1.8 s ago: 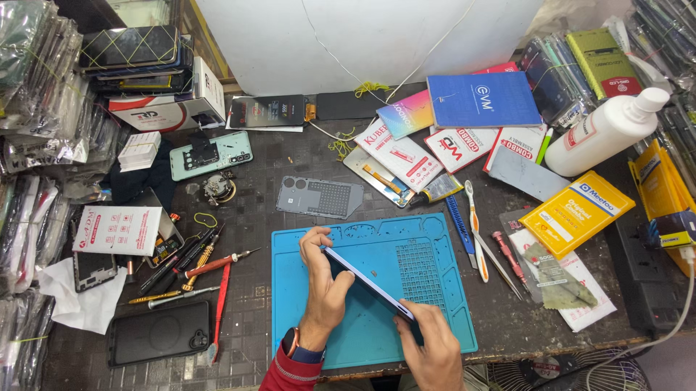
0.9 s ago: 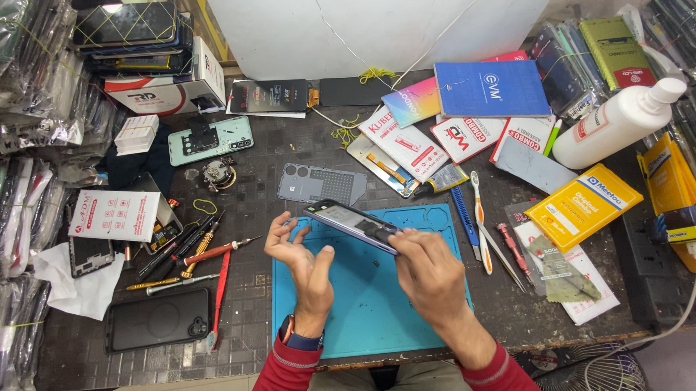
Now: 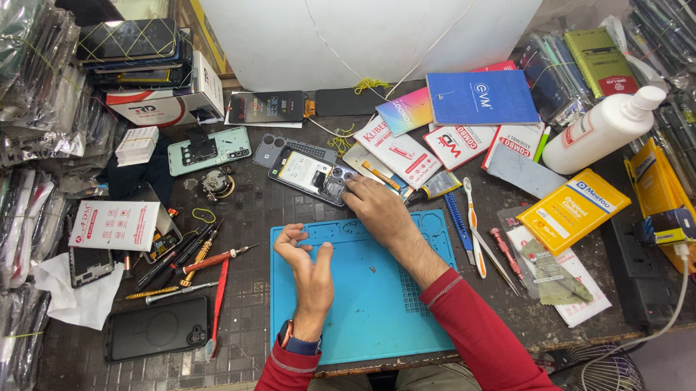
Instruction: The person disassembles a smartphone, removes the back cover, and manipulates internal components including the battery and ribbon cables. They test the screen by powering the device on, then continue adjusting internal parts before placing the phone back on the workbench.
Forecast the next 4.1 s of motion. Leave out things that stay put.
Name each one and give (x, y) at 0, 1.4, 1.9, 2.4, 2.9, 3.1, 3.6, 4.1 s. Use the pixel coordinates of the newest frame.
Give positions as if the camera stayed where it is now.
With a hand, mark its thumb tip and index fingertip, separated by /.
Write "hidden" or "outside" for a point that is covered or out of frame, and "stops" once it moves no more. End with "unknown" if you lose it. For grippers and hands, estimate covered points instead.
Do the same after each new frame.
blue hollow phone midframe: hidden hidden hidden hidden hidden hidden (595, 165) (521, 229)
left hand: (327, 245)/(301, 230) (323, 242)/(300, 229) (325, 241)/(310, 228) (331, 242)/(324, 232) (332, 243)/(323, 232) (334, 243)/(326, 232) (334, 243)/(329, 233) (379, 246)/(382, 228)
right hand: (354, 203)/(347, 193) (344, 193)/(340, 163) (646, 162)/(660, 139) outside outside outside (688, 179)/(638, 170) (568, 229)/(544, 218)

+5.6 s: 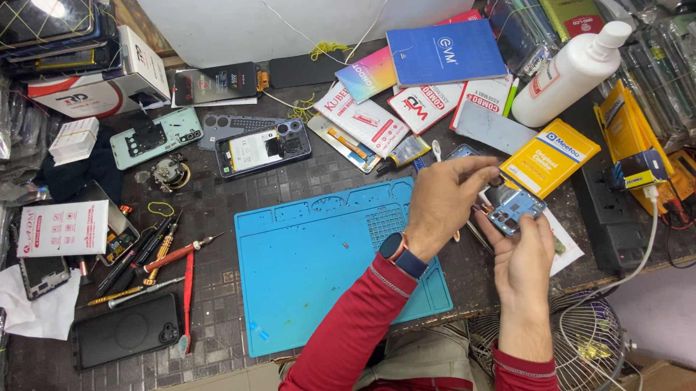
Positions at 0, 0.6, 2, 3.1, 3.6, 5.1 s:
blue hollow phone midframe: (495, 191) (485, 192) (462, 192) stops
dark grey phone back cover: hidden hidden hidden outside (462, 168) (225, 280)
left hand: (496, 169)/(496, 157) (523, 194)/(520, 190) outside outside (404, 164)/(426, 153) (195, 260)/(210, 250)
right hand: (527, 212)/(514, 194) (530, 217)/(530, 201) unknown

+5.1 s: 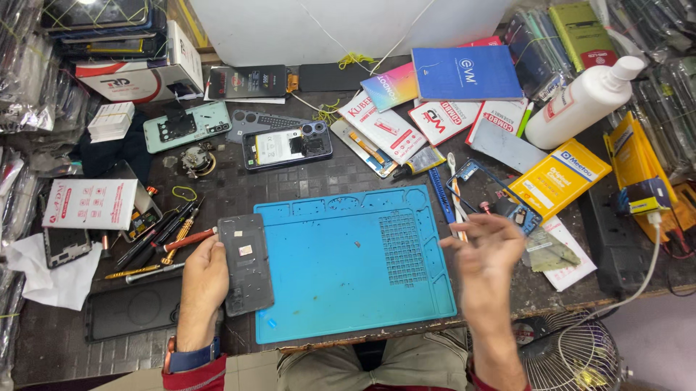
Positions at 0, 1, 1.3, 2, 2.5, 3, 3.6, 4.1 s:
opened phone with black battery and copper shield: hidden (682, 23) (643, 57) (402, 243) (374, 263) (356, 250) (346, 257) (345, 259)
left hand: (220, 241)/(233, 233) (240, 248)/(219, 241) (244, 250)/(218, 242) (323, 266)/(315, 244) (368, 262)/(375, 252) (352, 250)/(349, 237) (347, 259)/(338, 243) (348, 262)/(340, 252)
right hand: (468, 248)/(494, 214) outside/(654, 37) (672, 89)/(631, 83) (426, 237)/(411, 231) (413, 253)/(390, 249) (425, 272)/(408, 257) (421, 270)/(420, 264) (413, 275)/(418, 273)

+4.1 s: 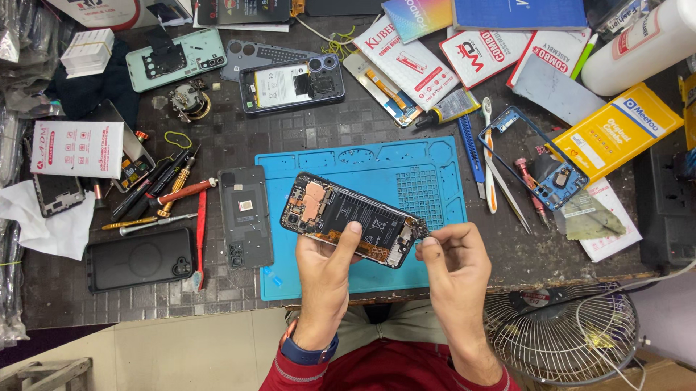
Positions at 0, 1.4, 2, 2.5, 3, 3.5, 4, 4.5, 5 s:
opened phone with black battery and copper shield: (350, 219) (399, 228) (417, 283) (407, 284) (403, 290) (400, 295) (400, 298) (402, 299) (405, 302)
left hand: (354, 224)/(345, 211) (363, 272)/(386, 233) (401, 275)/(426, 276) (388, 254)/(424, 264) (385, 241)/(430, 262) (398, 263)/(425, 262) (399, 267)/(423, 263) (399, 261)/(421, 265) (399, 258)/(421, 270)
right hand: (427, 239)/(433, 238) (464, 214)/(468, 206) (434, 270)/(451, 257) (431, 266)/(446, 261) (426, 259)/(441, 245) (422, 262)/(438, 248) (422, 266)/(432, 255) (425, 267)/(437, 247) (427, 262)/(434, 248)

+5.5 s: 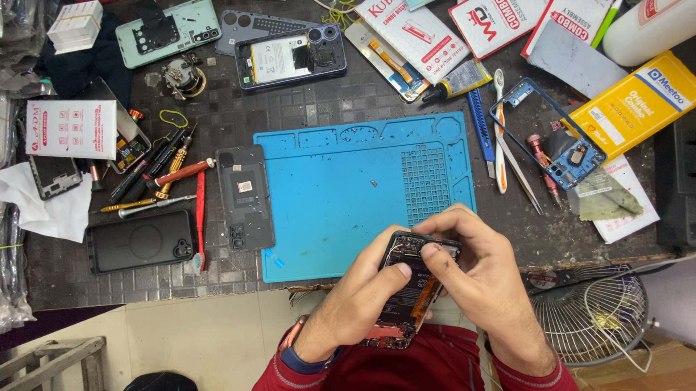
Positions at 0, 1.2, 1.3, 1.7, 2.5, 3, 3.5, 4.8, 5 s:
opened phone with black battery and copper shield: (407, 289) (407, 285) (412, 265) (402, 229) (377, 236) (379, 236) (377, 236) (381, 233) (381, 229)
left hand: (405, 262)/(425, 249) (401, 250)/(421, 254) (385, 245)/(406, 247) (295, 262)/(370, 210) (358, 211)/(399, 194) (361, 211)/(401, 196) (359, 212)/(391, 194) (364, 210)/(403, 192) (365, 207)/(404, 192)
right hand: (426, 249)/(420, 233) (439, 231)/(431, 226) (455, 215)/(445, 208) (483, 216)/(468, 196) (419, 291)/(428, 253) (420, 285)/(431, 254) (426, 264)/(437, 246) (440, 255)/(456, 239) (438, 254)/(448, 238)

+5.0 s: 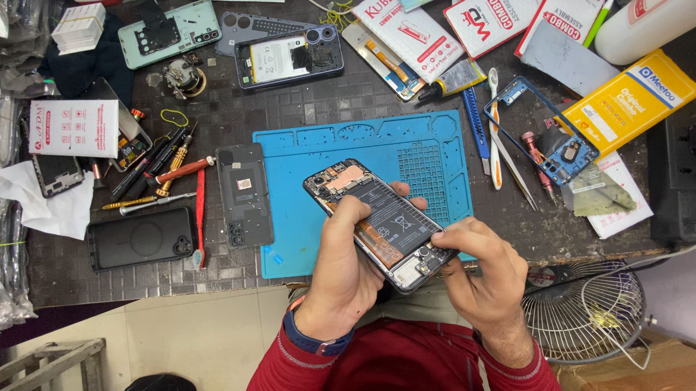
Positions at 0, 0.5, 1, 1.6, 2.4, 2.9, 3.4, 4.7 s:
opened phone with black battery and copper shield: (380, 225) (380, 223) (382, 224) (390, 226) (362, 202) (360, 202) (362, 193) (375, 198)
left hand: (364, 203)/(401, 188) (366, 202)/(402, 187) (369, 200)/(406, 187) (373, 201)/(412, 186) (364, 193)/(352, 166) (362, 194)/(350, 169) (364, 183)/(358, 159) (371, 189)/(387, 163)
right hand: (436, 249)/(445, 233) (441, 247)/(442, 231) (436, 252)/(438, 240) (438, 258)/(462, 235) (430, 222)/(423, 200) (424, 223)/(412, 204) (419, 218)/(418, 199) (412, 236)/(410, 221)

